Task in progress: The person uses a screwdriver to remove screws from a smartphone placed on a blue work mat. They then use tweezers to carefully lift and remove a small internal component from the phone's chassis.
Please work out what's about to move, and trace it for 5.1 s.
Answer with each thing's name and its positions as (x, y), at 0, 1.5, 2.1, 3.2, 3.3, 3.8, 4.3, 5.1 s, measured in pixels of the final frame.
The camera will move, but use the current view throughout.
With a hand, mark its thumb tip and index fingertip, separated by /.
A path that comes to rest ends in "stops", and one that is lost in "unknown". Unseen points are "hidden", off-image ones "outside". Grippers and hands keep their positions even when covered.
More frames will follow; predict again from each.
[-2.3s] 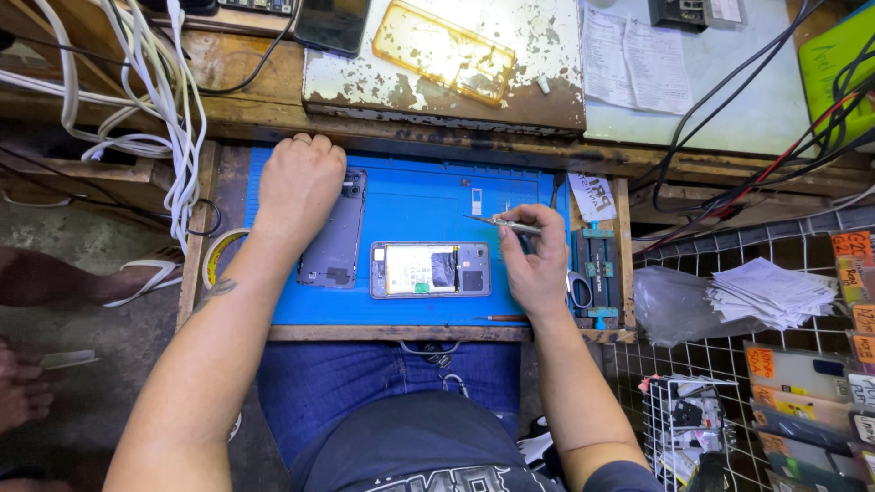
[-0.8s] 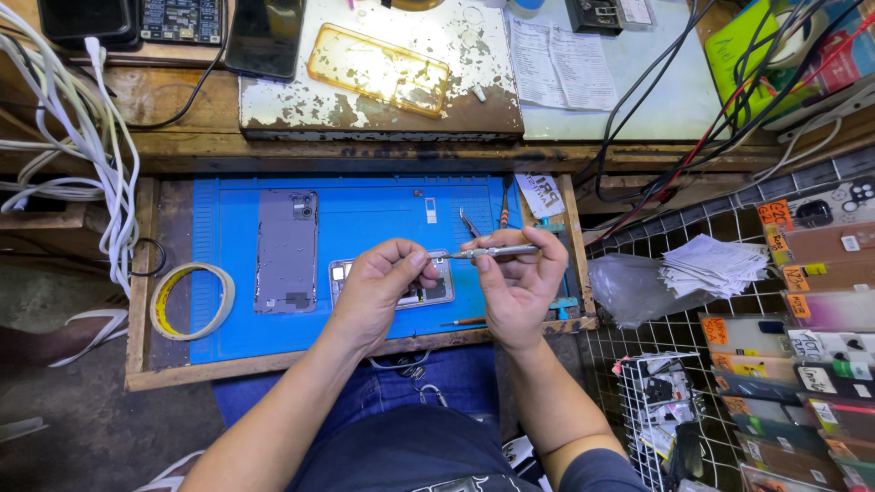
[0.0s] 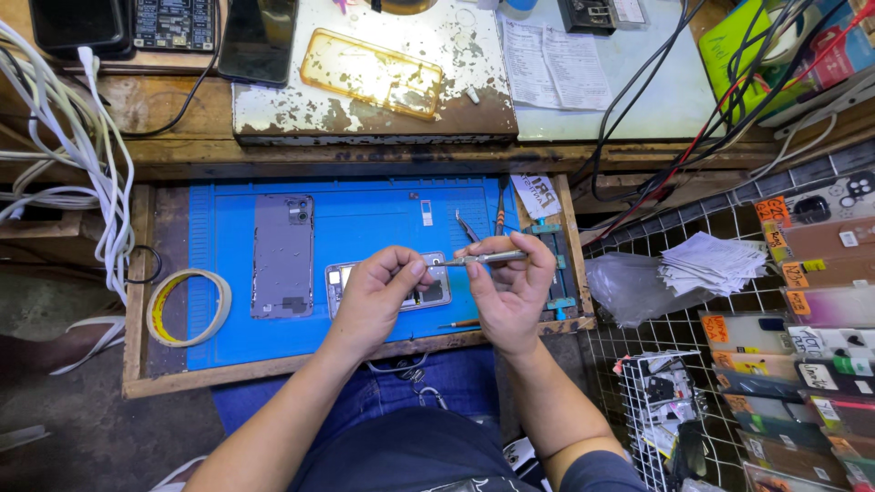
silver precision screwdriver: (481, 258) (455, 250) (465, 247) (465, 250) (463, 250) hidden hidden hidden
left hand: (422, 263)/(429, 271) (418, 271)/(433, 251) (404, 289)/(410, 257) (403, 292)/(409, 257) (402, 293)/(408, 258) (393, 318)/(393, 252) stops
right hand: (469, 270)/(514, 235) (452, 255)/(462, 241) (455, 255)/(463, 241) (453, 257)/(463, 244) (455, 258)/(463, 245) (447, 245)/(469, 239) (447, 251)/(461, 236) (450, 249)/(461, 234)

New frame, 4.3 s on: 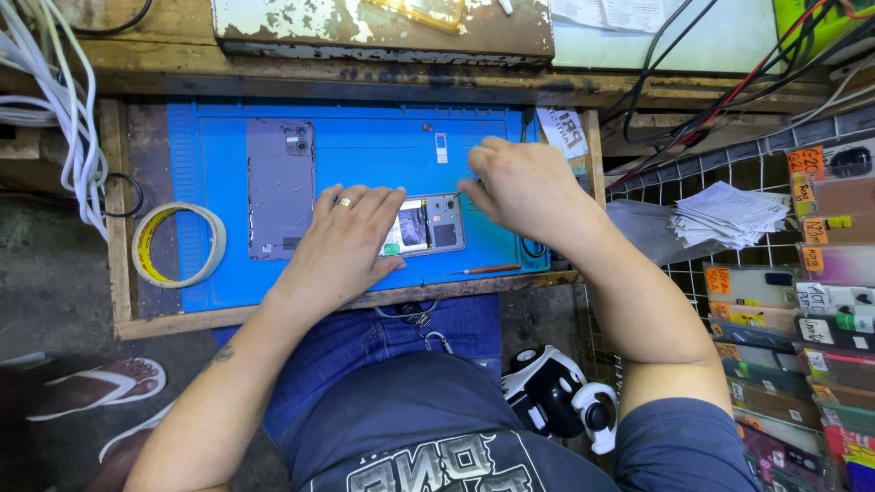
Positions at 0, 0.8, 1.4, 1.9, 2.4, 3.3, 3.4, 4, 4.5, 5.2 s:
left hand: (398, 267)/(399, 191) (397, 265)/(397, 191) (397, 263)/(398, 191) (388, 265)/(388, 188) (302, 204)/(297, 188) (295, 194)/(288, 196) (295, 194)/(288, 199) (306, 187)/(301, 185) (319, 189)/(309, 186) (337, 195)/(322, 178)
right hand: (465, 193)/(482, 176) (468, 191)/(482, 173) (469, 190)/(479, 175) (503, 224)/(507, 214) (497, 225)/(504, 216) (496, 224)/(500, 214) (496, 224)/(501, 213) (504, 223)/(508, 212) (498, 220)/(507, 214) (498, 211)/(527, 203)

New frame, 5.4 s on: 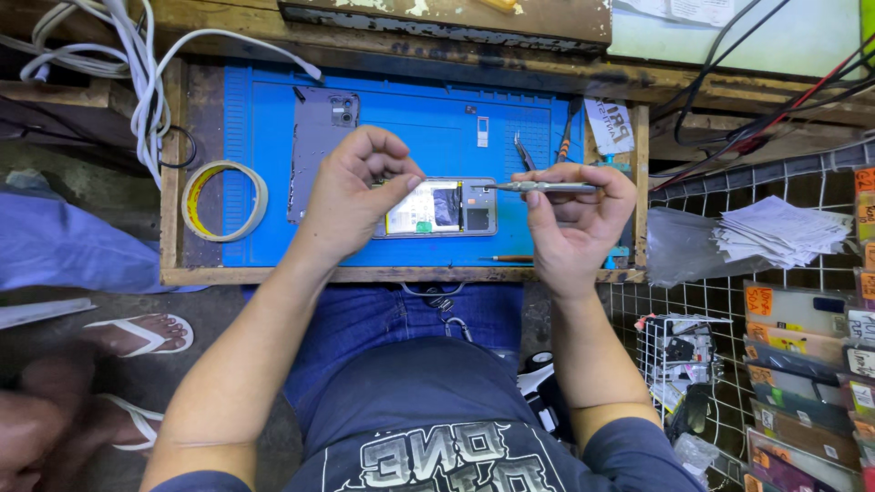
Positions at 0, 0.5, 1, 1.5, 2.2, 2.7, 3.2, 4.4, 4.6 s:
silver precision screwdriver: (541, 187) (521, 197) (524, 203) (536, 201) (530, 217) (524, 222) (525, 220) (547, 216) (548, 220)
left hand: (416, 178)/(405, 154) (440, 188)/(436, 177) (444, 189)/(440, 181) (474, 209)/(469, 196) (491, 232)/(510, 190) (475, 238)/(506, 189) (473, 232)/(496, 187) (458, 235)/(483, 202) (459, 237)/(483, 201)
right hand: (531, 196)/(584, 171) (512, 207)/(565, 180) (512, 215)/(563, 192) (524, 212)/(570, 170) (518, 227)/(540, 195) (512, 231)/(531, 204) (513, 229)/(532, 202) (540, 218)/(572, 192) (542, 220)/(574, 195)

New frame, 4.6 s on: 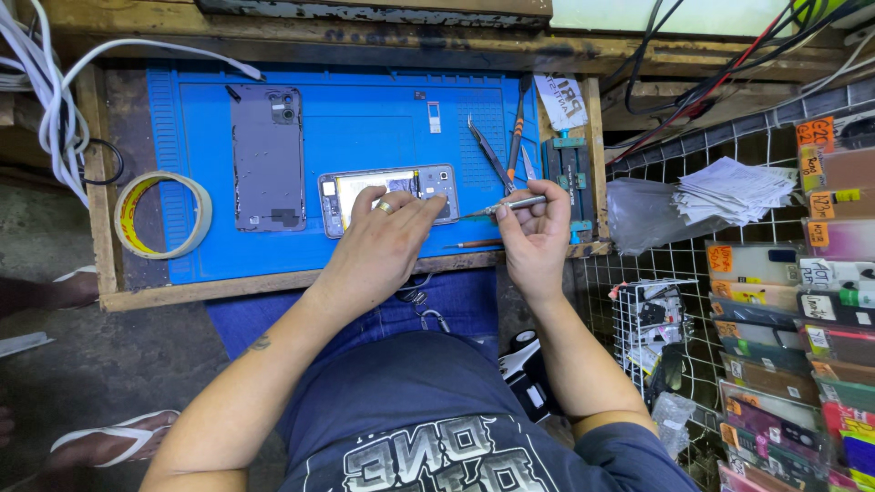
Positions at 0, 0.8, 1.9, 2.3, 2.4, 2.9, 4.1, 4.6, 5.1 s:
left hand: (417, 234)/(437, 195) (421, 233)/(437, 197) (432, 234)/(441, 203) (435, 225)/(439, 210) (434, 227)/(437, 212) (431, 231)/(439, 216) stops
right hand: (501, 207)/(530, 178) (500, 212)/(530, 184) (495, 216)/(524, 191) (495, 216)/(524, 191) (495, 216)/(524, 191) (496, 218)/(526, 192) (497, 222)/(529, 196) stops

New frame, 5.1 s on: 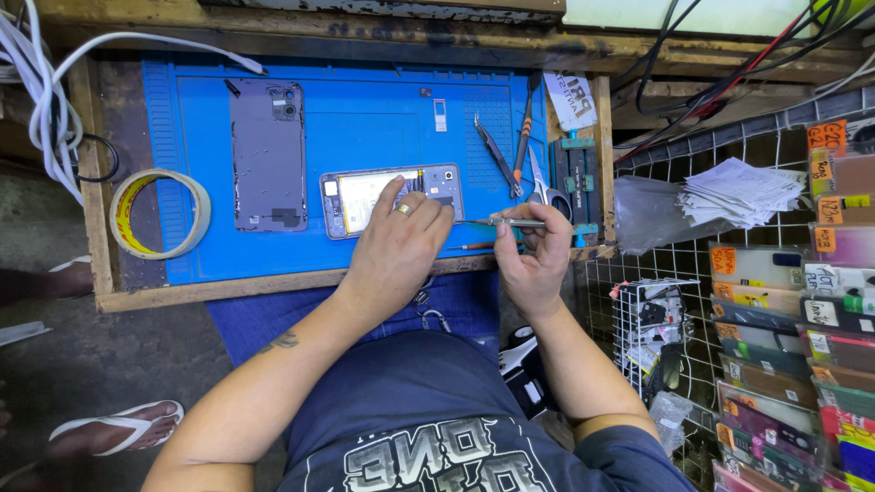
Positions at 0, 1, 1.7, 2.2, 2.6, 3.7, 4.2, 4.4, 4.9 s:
silver precision screwdriver: (503, 221) (504, 221) (504, 220) (512, 219) (508, 213) (513, 208) stops
left hand: (433, 238)/(446, 213) (440, 235)/(442, 220) (432, 232)/(440, 218) (457, 231)/(453, 221) (454, 229)/(451, 224) (418, 242)/(426, 222) (425, 259)/(437, 225) (429, 259)/(436, 219) (429, 255)/(438, 216)
right hand: (500, 229)/(532, 205) (497, 228)/(531, 204) (500, 227)/(532, 205) (508, 222)/(545, 197) (503, 228)/(541, 201) (505, 211)/(546, 184) (506, 205)/(547, 179) (504, 205)/(545, 181) (501, 207)/(541, 184)

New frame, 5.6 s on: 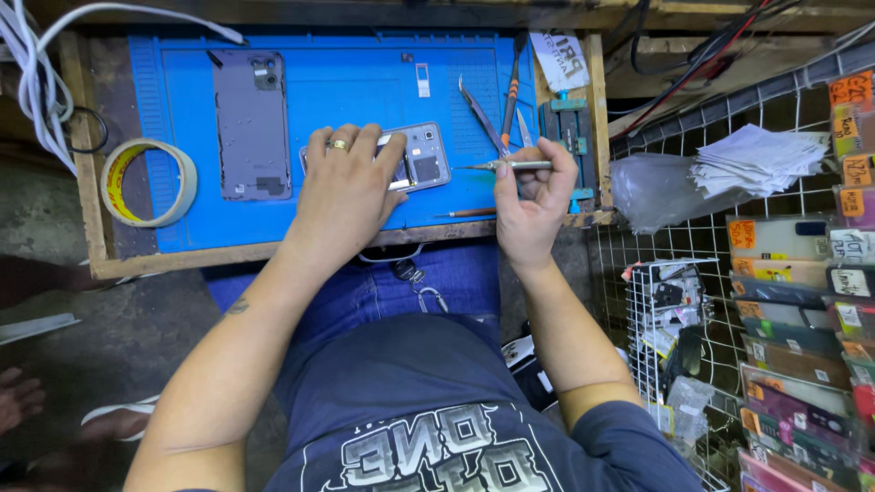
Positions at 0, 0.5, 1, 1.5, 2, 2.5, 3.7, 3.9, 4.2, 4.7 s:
silver precision screwdriver: (509, 165) (507, 160) (462, 144) (452, 140) stops
opened smartphone with exposed battery: (376, 163) (378, 141) (376, 141) (375, 141) (371, 143) stops
left hand: (399, 197)/(395, 137) (401, 152)/(388, 136) (401, 150)/(386, 137) (403, 149)/(387, 139) (402, 149)/(381, 141) stops
right hand: (501, 166)/(542, 136) (507, 161)/(542, 131) (454, 149)/(449, 137) (440, 145)/(438, 136) stops

